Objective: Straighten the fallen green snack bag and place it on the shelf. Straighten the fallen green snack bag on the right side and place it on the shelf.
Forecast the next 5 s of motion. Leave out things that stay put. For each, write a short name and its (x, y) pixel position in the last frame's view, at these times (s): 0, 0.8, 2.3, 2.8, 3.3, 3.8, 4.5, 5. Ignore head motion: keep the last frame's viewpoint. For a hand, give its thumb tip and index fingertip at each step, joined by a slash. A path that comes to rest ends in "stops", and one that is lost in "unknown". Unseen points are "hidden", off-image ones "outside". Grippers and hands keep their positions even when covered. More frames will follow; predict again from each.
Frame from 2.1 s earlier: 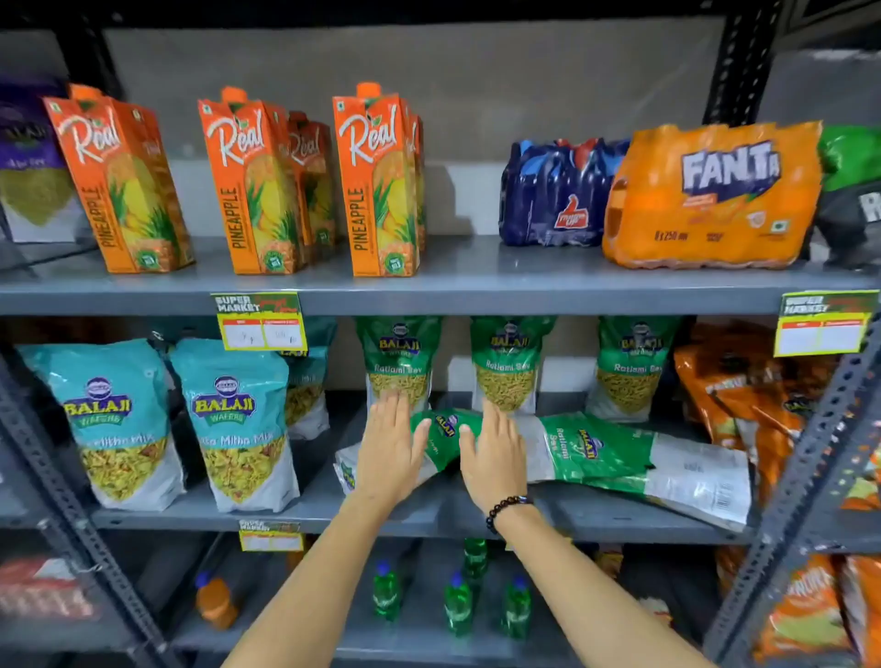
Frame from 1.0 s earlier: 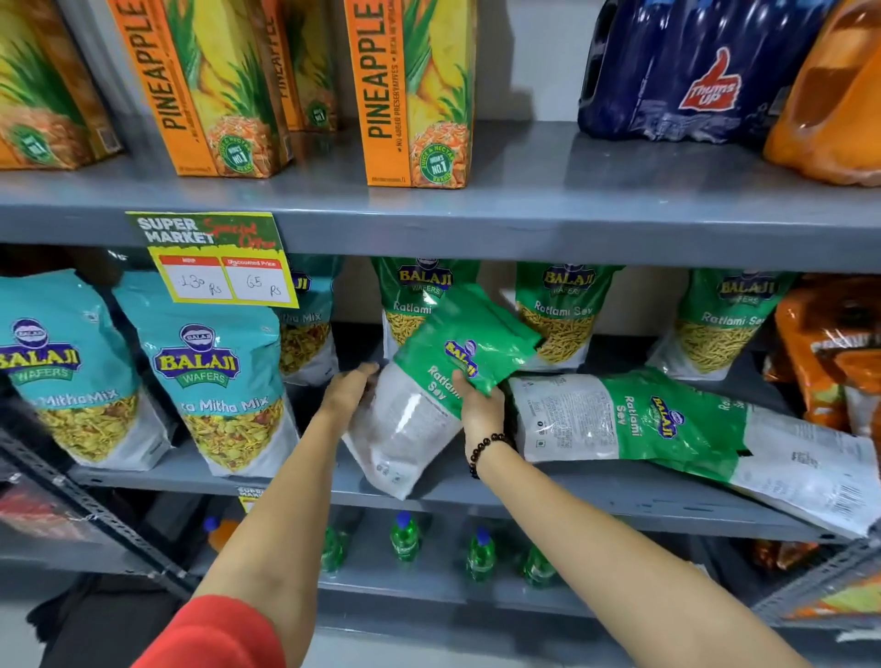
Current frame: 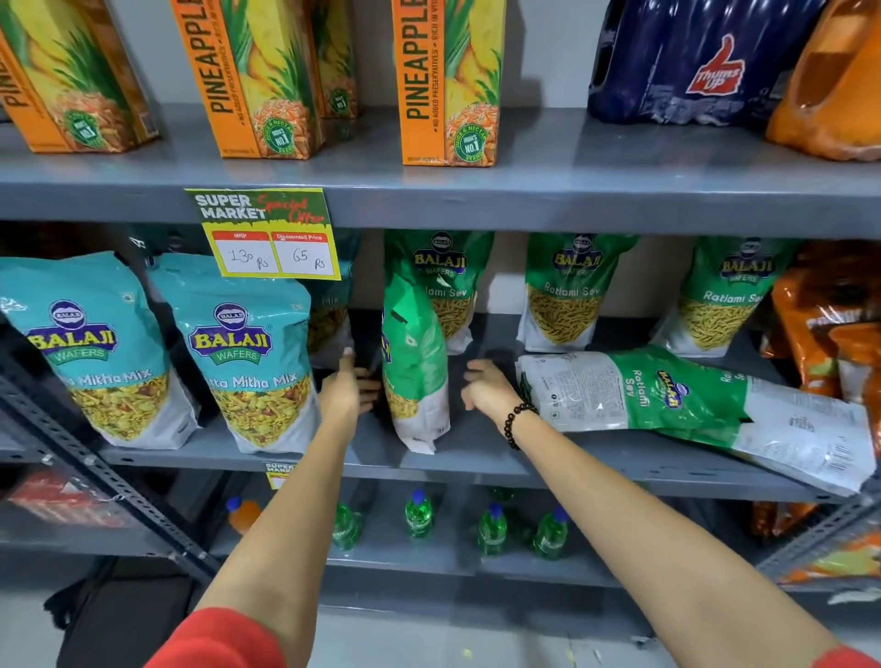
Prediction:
green Balaji Ratlami Sev snack bag: (414, 358) (425, 342) (412, 371) stops
green Balaji Ratlami Sev snack bag: (628, 393) (628, 393) (617, 390) (612, 396) (604, 368) (565, 338) (589, 344) (586, 332)
left hand: (348, 348)/(375, 372) (421, 396)/(399, 364) (536, 417)/(507, 423) (610, 342)/(590, 340) (573, 328)/(555, 346) (510, 327)/(507, 350) (545, 337)/(552, 357) (594, 371)/(553, 340)
right hand: (464, 401)/(467, 369) (437, 399)/(455, 376) (590, 414)/(607, 410) (634, 390)/(626, 411) (646, 366)/(653, 373) (634, 353)/(636, 387) (599, 382)/(631, 365) (627, 366)/(620, 360)

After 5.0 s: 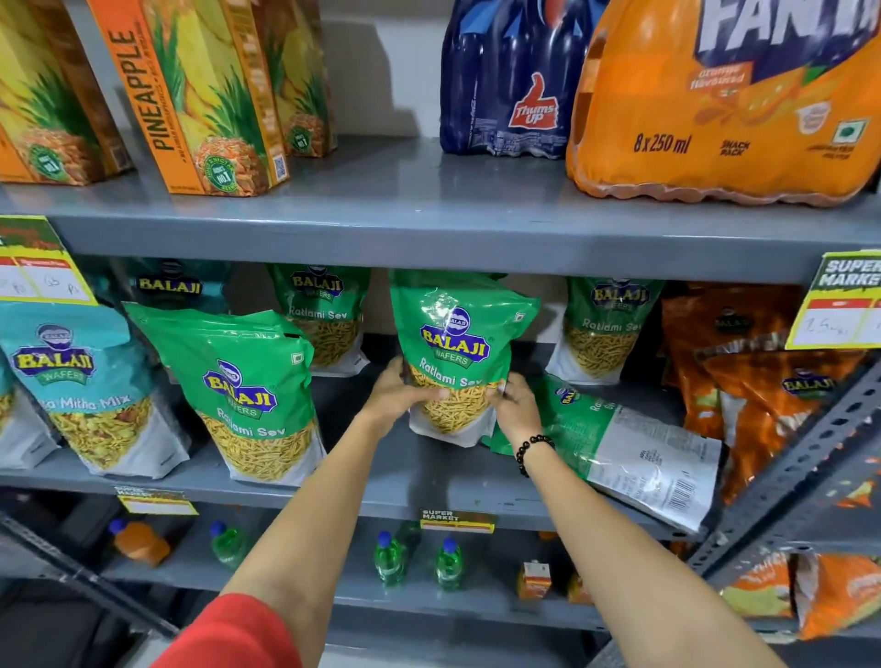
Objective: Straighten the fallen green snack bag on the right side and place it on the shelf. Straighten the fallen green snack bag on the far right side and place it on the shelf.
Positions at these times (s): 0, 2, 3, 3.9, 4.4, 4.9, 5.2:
green Balaji Ratlami Sev snack bag: (457, 358) (440, 405) stops
green Balaji Ratlami Sev snack bag: (619, 449) (604, 452) (608, 418) (622, 374) (636, 371) (638, 376) (650, 400)
left hand: (447, 398)/(422, 365) (571, 448)/(532, 460) (524, 375)/(527, 385) (560, 349)/(558, 374) (621, 382)/(592, 365) (636, 399)/(603, 383) (646, 425)/(609, 410)
right hand: (488, 393)/(488, 387) (613, 440)/(627, 428) (659, 396)/(637, 395) (613, 427)/(657, 400) (660, 413)/(681, 387) (652, 406)/(655, 393) (665, 433)/(664, 420)

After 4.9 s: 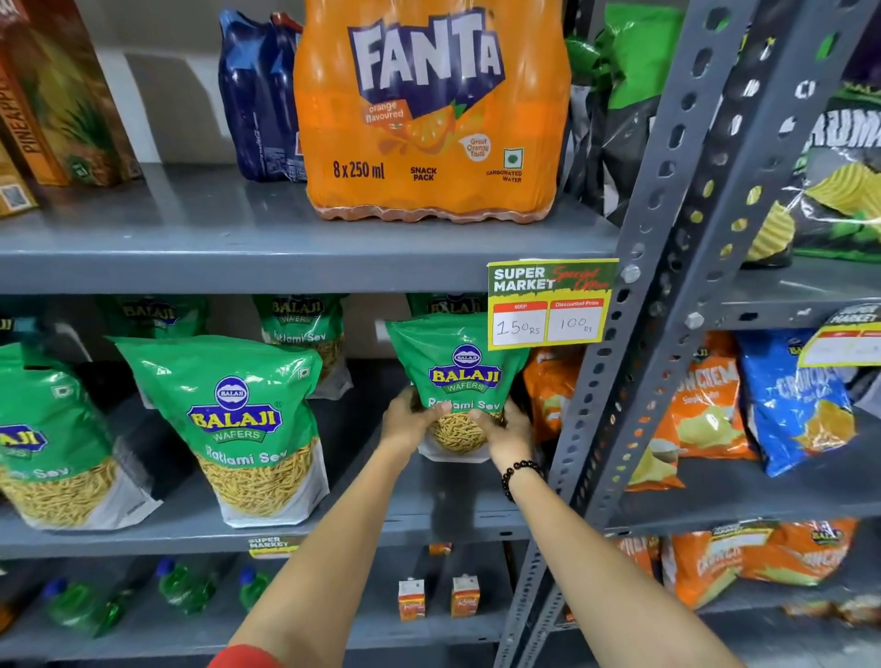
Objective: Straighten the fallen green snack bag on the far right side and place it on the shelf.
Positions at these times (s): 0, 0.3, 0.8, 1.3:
green Balaji Ratlami Sev snack bag: (461, 384) (460, 407) (464, 431) (459, 445)
left hand: (453, 407)/(434, 394) (450, 432)/(428, 419) (454, 459)/(424, 448) (394, 441)/(351, 417)
right hand: (472, 412)/(481, 400) (473, 437)/(480, 425) (473, 465)/(481, 456) (478, 456)/(522, 420)

